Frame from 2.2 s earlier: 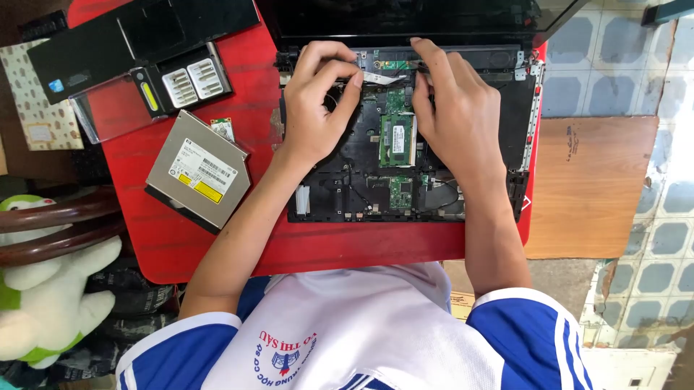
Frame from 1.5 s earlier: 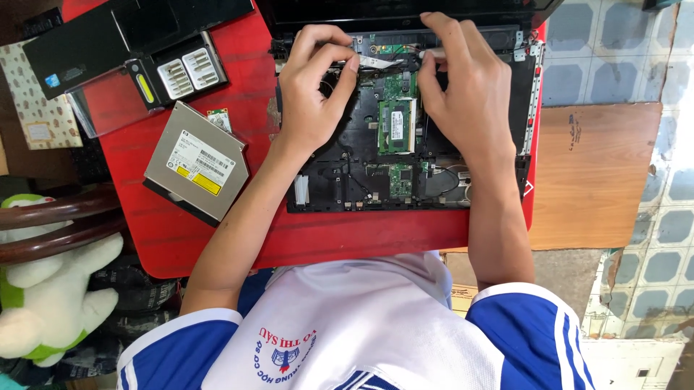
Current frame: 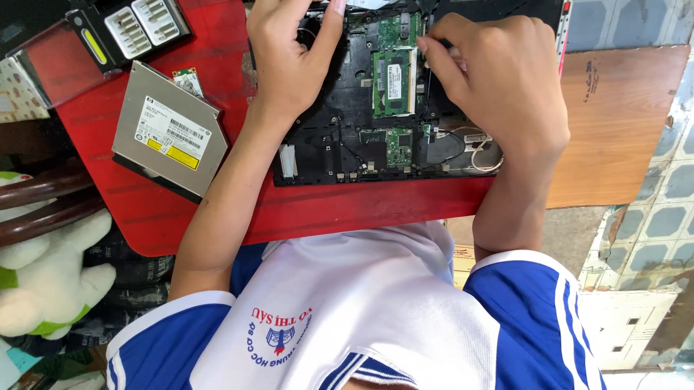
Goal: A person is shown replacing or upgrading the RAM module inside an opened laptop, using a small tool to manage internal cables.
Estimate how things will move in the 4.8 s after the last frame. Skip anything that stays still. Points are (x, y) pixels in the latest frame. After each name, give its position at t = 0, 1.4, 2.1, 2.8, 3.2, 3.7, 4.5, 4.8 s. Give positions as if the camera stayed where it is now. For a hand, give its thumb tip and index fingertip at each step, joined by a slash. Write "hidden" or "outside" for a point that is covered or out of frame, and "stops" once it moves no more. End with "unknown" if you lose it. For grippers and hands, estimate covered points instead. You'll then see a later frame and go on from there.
small white screwdriver: (454, 52) (446, 43) (439, 39) (437, 42) (438, 43) (447, 40) (446, 41) (441, 41)
right hand: (424, 38)/(441, 45) (424, 37)/(416, 23) (423, 40)/(413, 5) (428, 38)/(405, 7) (434, 47)/(405, 6) (412, 30)/(417, 14) (410, 34)/(416, 17) (418, 32)/(411, 14)

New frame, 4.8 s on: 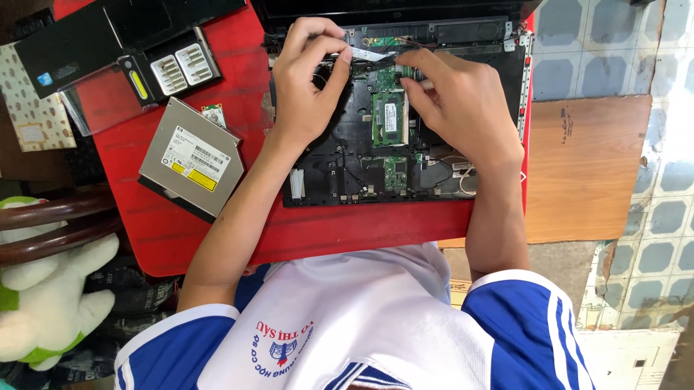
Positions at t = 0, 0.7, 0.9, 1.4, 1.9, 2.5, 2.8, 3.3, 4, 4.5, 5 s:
green RAM module: (388, 119) (388, 119) (388, 119) (388, 119) (388, 119) (388, 119) (388, 119) (397, 113) (401, 108) stops
small white screwdriver: (426, 85) (428, 83) (429, 83) (429, 84) (438, 76) (435, 81) (430, 81) (412, 66) (416, 70) (413, 78) (411, 80)
white ribbon cable: (368, 55) (372, 58) (372, 60) (370, 57) (379, 67) (383, 63) (377, 56) (384, 63) (391, 50) (399, 60) (403, 62)
right hand: (408, 78)/(401, 64) (397, 81)/(404, 62) (405, 76)/(404, 63) (408, 78)/(403, 62) (412, 69)/(404, 62) (408, 81)/(406, 79) (418, 85)/(404, 76) (401, 103)/(412, 88) (394, 125)/(418, 91) (399, 115)/(420, 99) (400, 122)/(417, 100)

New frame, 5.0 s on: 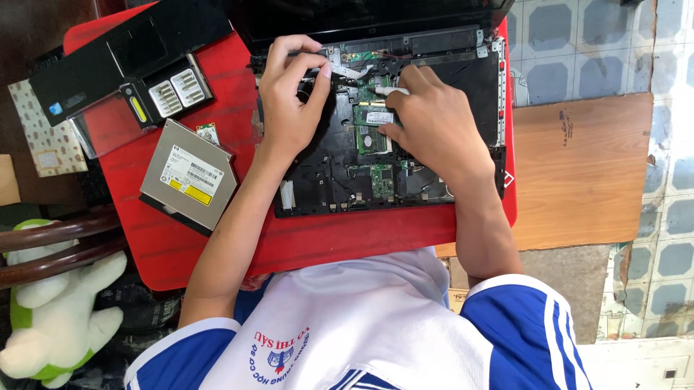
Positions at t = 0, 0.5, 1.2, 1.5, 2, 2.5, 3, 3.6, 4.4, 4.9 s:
green RAM module: (376, 116) (377, 110) (378, 83) (367, 72) (341, 81) (330, 92) stops
small white screwdriver: (391, 91) (389, 96) (394, 72) (388, 64) (370, 70) (357, 82) (351, 80) (351, 86) (348, 82) (348, 80)
left hand: (324, 63)/(327, 69) (323, 66)/(325, 70) (336, 71)/(330, 49) (341, 94)/(342, 84) (341, 101)/(346, 104) (334, 100)/(340, 115) (327, 97)/(340, 110) (313, 88)/(327, 117) (327, 92)/(338, 107) (331, 94)/(338, 107)
right hand: (384, 132)/(398, 110) (381, 116)/(392, 111) (388, 86)/(391, 90) (381, 79)/(384, 85) (360, 87)/(363, 88) (346, 101)/(351, 96) (339, 111)/(341, 94) (335, 126)/(338, 94) (338, 124)/(345, 100) (339, 122)/(344, 98)

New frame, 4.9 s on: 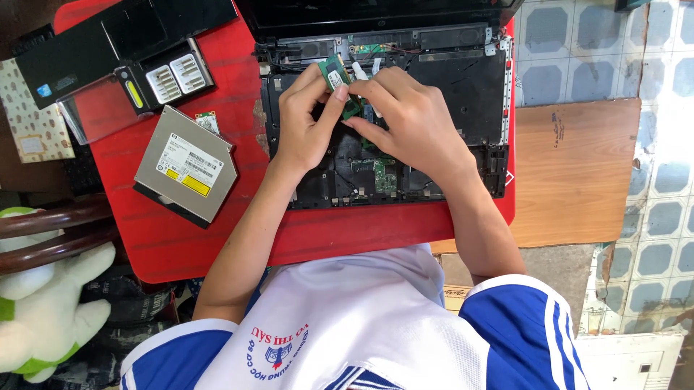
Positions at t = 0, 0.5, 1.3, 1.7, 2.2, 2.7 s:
green RAM module: (340, 85) (341, 84) (342, 88) (344, 90) (347, 94) (352, 96)
small white screwdriver: (360, 73) (361, 72) (362, 56) (363, 50) (365, 47) (372, 46)
right hand: (348, 115)/(355, 91) (348, 115)/(355, 91) (348, 121)/(349, 65) (351, 120)/(350, 59) (348, 119)/(352, 59) (346, 120)/(364, 66)

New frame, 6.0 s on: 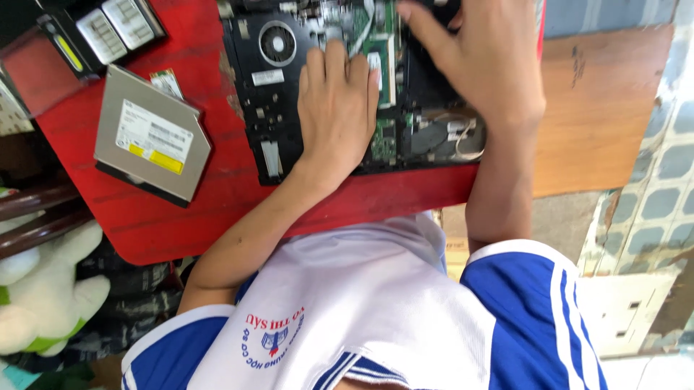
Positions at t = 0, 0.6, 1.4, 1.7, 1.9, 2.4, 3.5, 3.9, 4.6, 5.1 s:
small white screwdriver: hidden outside outside outside (433, 1) (422, 10) (408, 42) (406, 44) (399, 55) (399, 57)
left hand: (374, 67)/(357, 71) (375, 66)/(355, 75) (374, 65)/(346, 84) (367, 72)/(356, 72) (362, 78)/(364, 72) stops

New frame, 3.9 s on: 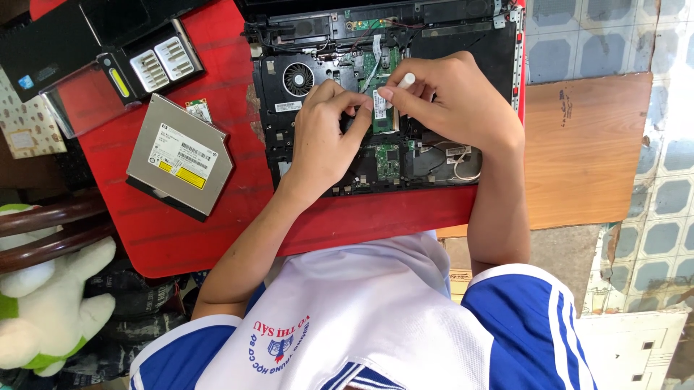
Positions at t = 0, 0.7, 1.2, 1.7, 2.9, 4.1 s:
small white screwdriver: (406, 82) (400, 91) (400, 92) (400, 93) (402, 95) (396, 104)
right hand: (382, 92)/(390, 96) (380, 99)/(386, 108) (379, 100)/(389, 111) (379, 102)/(389, 111) (379, 102)/(390, 115) (376, 112)/(390, 121)

